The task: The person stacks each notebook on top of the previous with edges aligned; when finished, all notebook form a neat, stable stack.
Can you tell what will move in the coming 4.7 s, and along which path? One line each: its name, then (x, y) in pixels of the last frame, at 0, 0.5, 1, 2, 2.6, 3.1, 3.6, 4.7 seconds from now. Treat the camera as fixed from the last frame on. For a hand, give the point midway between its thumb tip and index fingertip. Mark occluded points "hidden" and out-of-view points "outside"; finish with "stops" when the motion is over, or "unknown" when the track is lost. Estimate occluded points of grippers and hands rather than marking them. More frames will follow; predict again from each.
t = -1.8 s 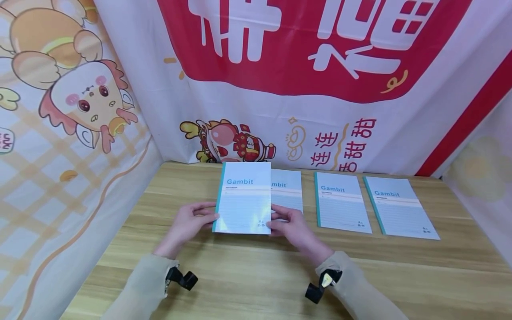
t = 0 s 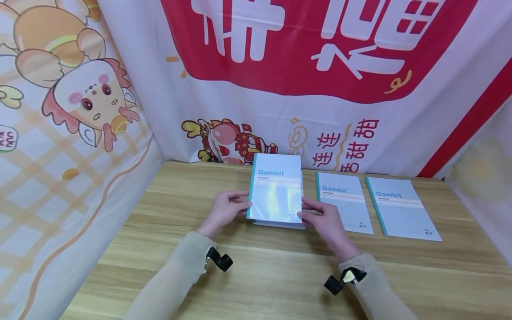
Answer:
left hand: (247, 197) (253, 200) (255, 202) (254, 203) (254, 203) (254, 203) (254, 204) (252, 195)
right hand: (296, 204) (301, 205) (301, 207) (300, 209) (299, 210) (299, 210) (300, 211) (307, 202)

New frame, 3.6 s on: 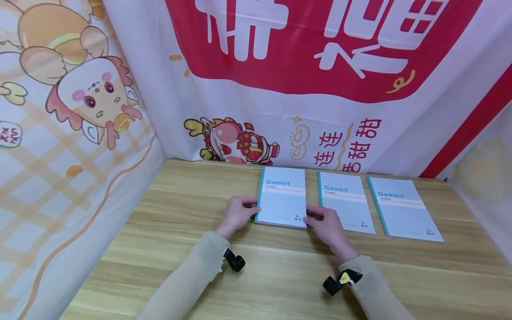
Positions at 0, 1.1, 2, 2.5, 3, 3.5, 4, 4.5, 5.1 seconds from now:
light blue Gambit notebook: (345, 202) (345, 202) (345, 202) (345, 202) (345, 202) (344, 201) (345, 202) (345, 213) (345, 221)
left hand: (256, 203) (253, 194) (287, 202) (310, 215) (327, 217) (326, 213) (326, 216) (326, 230) (324, 238)
right hand: (301, 210) (308, 202) (334, 200) (352, 206) (366, 209) unknown

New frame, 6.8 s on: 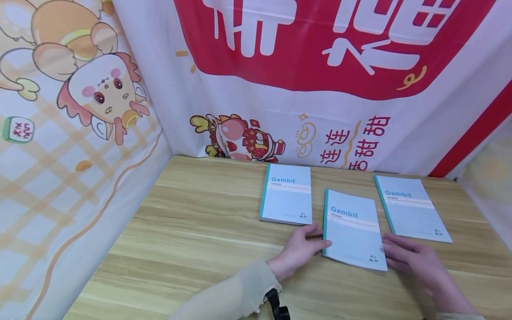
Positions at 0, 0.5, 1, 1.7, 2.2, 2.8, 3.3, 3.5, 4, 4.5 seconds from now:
light blue Gambit notebook: (353, 228) (353, 232) (353, 231) (349, 228) (342, 223) (329, 215) (319, 210) (314, 209) (306, 203) (296, 195)
left hand: (320, 232) (323, 236) (321, 236) (318, 232) (311, 228) (299, 222) (290, 217) (284, 212) (275, 205) (266, 196)
right hand: (380, 238) (378, 239) (376, 240) (372, 238) (365, 234) (351, 223) (340, 217) (336, 214) (327, 208) (316, 201)

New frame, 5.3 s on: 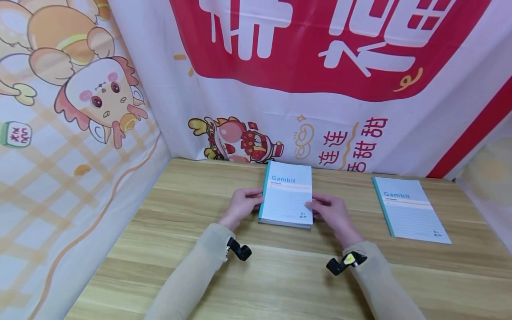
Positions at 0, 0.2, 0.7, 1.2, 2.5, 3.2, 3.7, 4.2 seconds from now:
left hand: (260, 193) (260, 194) (259, 195) (259, 196) (259, 188) (306, 210) (333, 216) (353, 213)
right hand: (305, 198) (304, 199) (304, 200) (304, 200) (310, 199) (340, 208) (380, 214) (421, 211)

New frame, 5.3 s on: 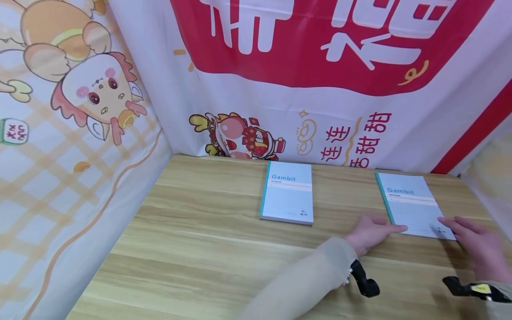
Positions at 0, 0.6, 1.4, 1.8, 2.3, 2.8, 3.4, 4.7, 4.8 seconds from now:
light blue Gambit notebook: (413, 204) (412, 205) (412, 206) (409, 208) (404, 211) (396, 213) (395, 205) (344, 191) (338, 192)
left hand: (391, 225) (394, 229) (385, 226) (383, 224) (385, 225) (371, 220) (367, 212) (314, 202) (308, 203)
right hand: (449, 217) (446, 217) (445, 219) (442, 219) (437, 224) (427, 226) (420, 226) (366, 208) (358, 208)

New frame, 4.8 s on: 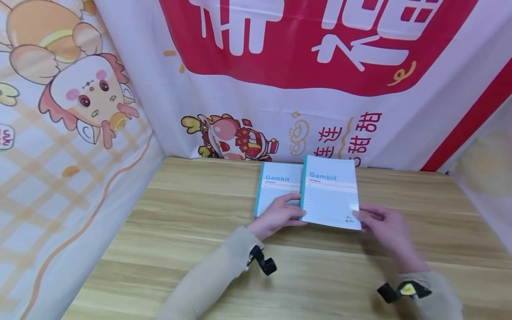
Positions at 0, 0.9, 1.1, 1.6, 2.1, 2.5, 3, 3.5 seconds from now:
light blue Gambit notebook: (330, 192) (297, 197) (294, 195) (286, 188) (285, 185) (282, 187) stops
left hand: (302, 204) (267, 209) (264, 206) (257, 197) stops
right hand: (351, 207) (317, 212) (313, 209) (306, 201) (303, 198) (301, 201) stops

